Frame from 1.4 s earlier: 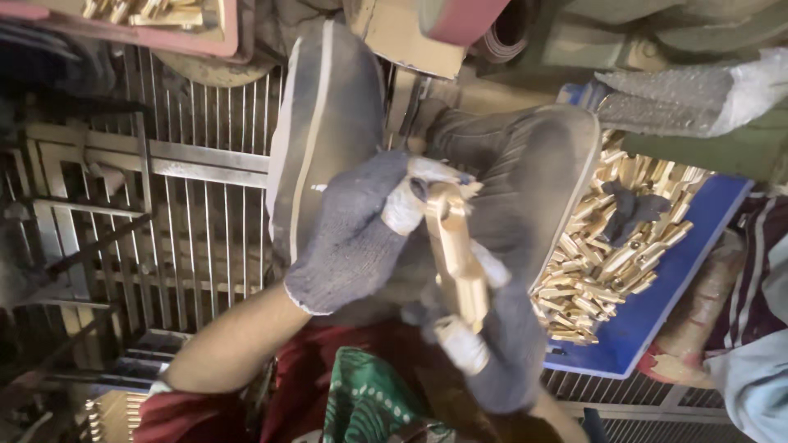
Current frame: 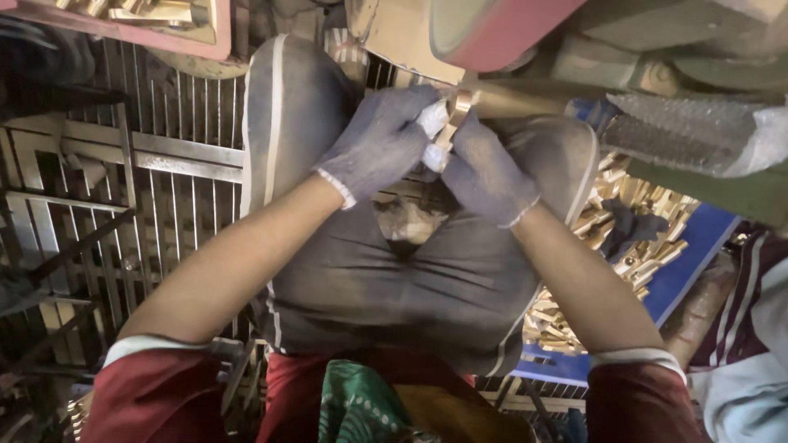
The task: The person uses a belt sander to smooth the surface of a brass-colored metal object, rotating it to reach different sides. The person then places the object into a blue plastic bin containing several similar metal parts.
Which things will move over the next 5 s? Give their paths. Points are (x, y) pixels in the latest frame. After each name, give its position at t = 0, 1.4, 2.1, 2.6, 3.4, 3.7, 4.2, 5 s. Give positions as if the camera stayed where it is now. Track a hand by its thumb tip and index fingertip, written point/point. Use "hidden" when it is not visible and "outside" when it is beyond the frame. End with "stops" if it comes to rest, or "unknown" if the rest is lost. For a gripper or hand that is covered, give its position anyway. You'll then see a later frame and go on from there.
brass metal handle: (448, 129) (426, 185) (445, 99) (429, 116) (360, 199) outside hidden hidden
left hand: (441, 112)/(451, 105) (415, 176)/(429, 157) (435, 87)/(445, 75) (412, 77)/(423, 84) (368, 212)/(353, 170) (143, 8)/outside outside (259, 80)/(237, 37)
right hand: (428, 149)/(418, 119) (396, 226)/(409, 158) (416, 133)/(408, 106) (417, 102)/(404, 103) (348, 245)/(350, 209) (332, 185)/(335, 178) (340, 162)/(342, 163) (351, 169)/(344, 170)

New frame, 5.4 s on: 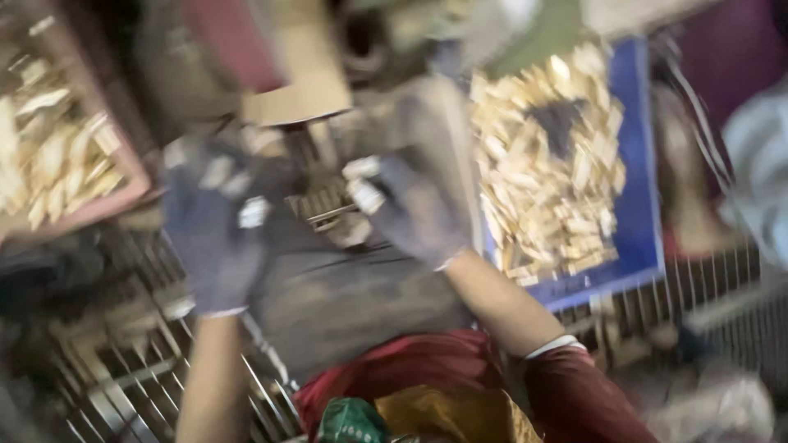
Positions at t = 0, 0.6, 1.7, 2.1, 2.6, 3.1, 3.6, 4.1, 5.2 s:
brass metal handle: hidden hidden (352, 219) (294, 159) (273, 89) (278, 99) (277, 98) (319, 188) (381, 264)
left hand: (254, 205)/(246, 180) (250, 177)/(243, 162) (327, 220)/(325, 188) (274, 157)/(270, 124) (248, 74)/(232, 49) (248, 69)/(248, 80) (247, 70)/(240, 77) (280, 147)/(289, 133) (329, 252)/(353, 207)
right hand: (362, 193)/(358, 178) (497, 229)/(517, 220) (368, 243)/(366, 201) (329, 195)/(314, 174) (289, 115)/(291, 119) (290, 114)/(292, 139) (288, 119)/(285, 128) (344, 213)/(326, 205) (414, 319)/(418, 251)

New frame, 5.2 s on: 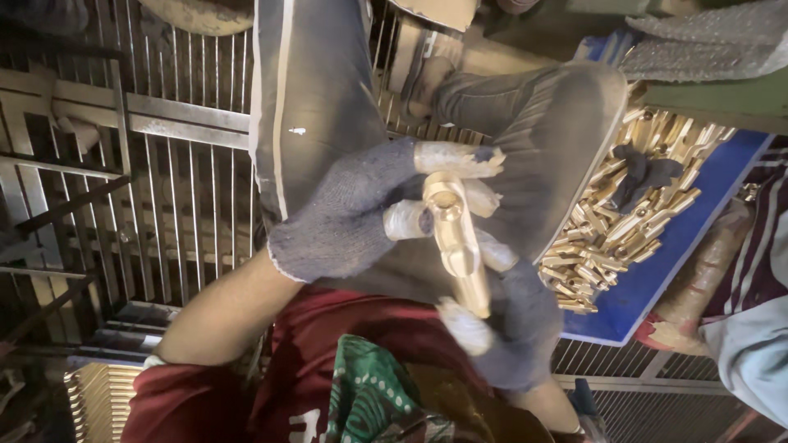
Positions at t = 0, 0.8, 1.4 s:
brass metal handle: (457, 242) outside outside
left hand: (434, 215)/(470, 167) outside outside
right hand: (448, 307)/(488, 241) outside outside

